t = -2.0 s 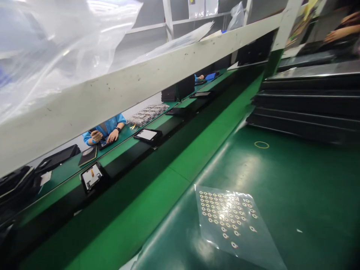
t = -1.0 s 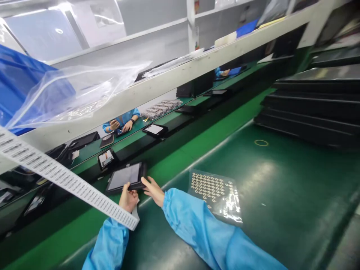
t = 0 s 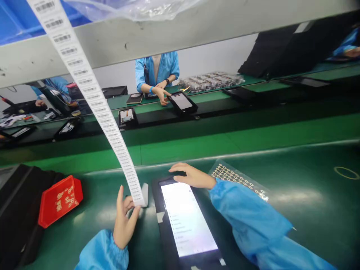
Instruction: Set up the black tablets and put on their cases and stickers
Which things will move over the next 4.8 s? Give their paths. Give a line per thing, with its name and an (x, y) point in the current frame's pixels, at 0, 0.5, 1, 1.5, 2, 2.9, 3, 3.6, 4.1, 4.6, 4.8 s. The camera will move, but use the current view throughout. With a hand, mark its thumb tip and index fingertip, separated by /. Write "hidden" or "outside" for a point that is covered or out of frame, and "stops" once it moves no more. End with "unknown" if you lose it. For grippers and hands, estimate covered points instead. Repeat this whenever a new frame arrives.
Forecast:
black tablet: (186, 219) (183, 216) (183, 216) (183, 216) (184, 212) (185, 210) (180, 214) (195, 217) (231, 221) (185, 227) (181, 228)
long white strip of barcode labels: (98, 105) (114, 124) (119, 135) (121, 137) stops
small barcode sticker: hidden (157, 198) (154, 208) (206, 253) (202, 254) (201, 253) (188, 254) (207, 259) hidden hidden hidden
left hand: (137, 203)/(121, 185) (157, 206)/(158, 196) (156, 209)/(158, 206) (160, 232)/(166, 222) outside/(200, 266) (168, 254)/(161, 222) (164, 247)/(159, 220) (167, 218)/(162, 201) (166, 230)/(177, 232) (134, 208)/(136, 199) (132, 197)/(128, 193)
right hand: (174, 178)/(169, 172) (163, 198)/(161, 200) (161, 207)/(158, 210) (212, 244)/(211, 249) (210, 250)/(208, 253) (209, 251)/(210, 223) (200, 256)/(201, 226) (209, 258)/(207, 228) (250, 230)/(239, 211) (202, 234)/(201, 218) (208, 232)/(208, 215)

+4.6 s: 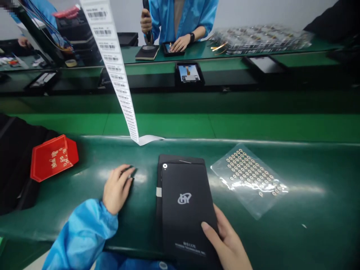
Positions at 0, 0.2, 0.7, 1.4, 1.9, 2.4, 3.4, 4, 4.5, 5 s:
black tablet: (187, 208) (185, 211) (185, 211) (185, 211) (185, 211) (185, 211) (190, 206) (190, 208) (150, 209) (150, 209)
black tweezers: (132, 170) (126, 165) (144, 172) (161, 180) (159, 180) (158, 180) (162, 178) (161, 176) (155, 167) (147, 167)
left hand: (131, 179)/(135, 170) (130, 168)/(125, 162) (144, 173)/(146, 175) (161, 188)/(165, 178) (167, 195)/(171, 193) (157, 183)/(161, 182) (161, 184)/(166, 179) (162, 180)/(165, 181) (155, 168)/(150, 164) (143, 174)/(151, 163)
right hand: (204, 216)/(203, 198) (212, 215)/(215, 198) (162, 168)/(166, 155) (171, 196)/(167, 185) (171, 189)/(173, 201) (169, 192)/(166, 181) (160, 218)/(160, 208) (161, 217)/(160, 210) (206, 195)/(199, 190) (237, 178)/(235, 180)

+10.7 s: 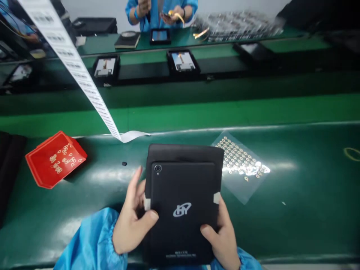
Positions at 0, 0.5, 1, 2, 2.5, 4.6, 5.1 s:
black tablet: (182, 211) (156, 214) (152, 209) (154, 209) (157, 210) (164, 106) (177, 95)
black foam pad with tape tabs: (183, 201) (157, 206) (154, 200) (156, 201) (159, 202) (165, 111) (178, 103)
long white strip of barcode labels: (76, 69) (76, 69) (76, 69) (76, 69) (76, 69) (76, 69) outside
small round camera lens cover: (157, 169) (141, 178) (140, 180) (140, 180) (140, 181) hidden hidden
left hand: (155, 206)/(141, 166) (136, 178)/(131, 153) (138, 177)/(131, 154) (131, 174)/(130, 154) (130, 174)/(130, 154) (138, 175)/(144, 166) (111, 151)/(115, 143)
right hand: (197, 221)/(209, 191) (186, 219)/(194, 189) (185, 220)/(194, 191) (186, 218)/(194, 188) (186, 220)/(195, 191) (162, 85)/(176, 75) (120, 143)/(121, 143)

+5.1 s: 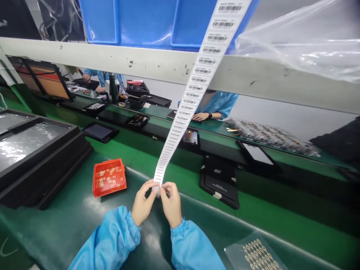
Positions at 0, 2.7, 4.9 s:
black tablet: (99, 131) (126, 127) hidden
black foam pad: (100, 135) (125, 131) hidden
long white strip of barcode labels: (192, 96) (166, 154) (166, 154)
small barcode sticker: (157, 184) (190, 189) hidden
left hand: (156, 190)/(159, 185) (130, 128)/(133, 130) unknown
right hand: (162, 187)/(162, 187) (191, 193)/(189, 196) unknown

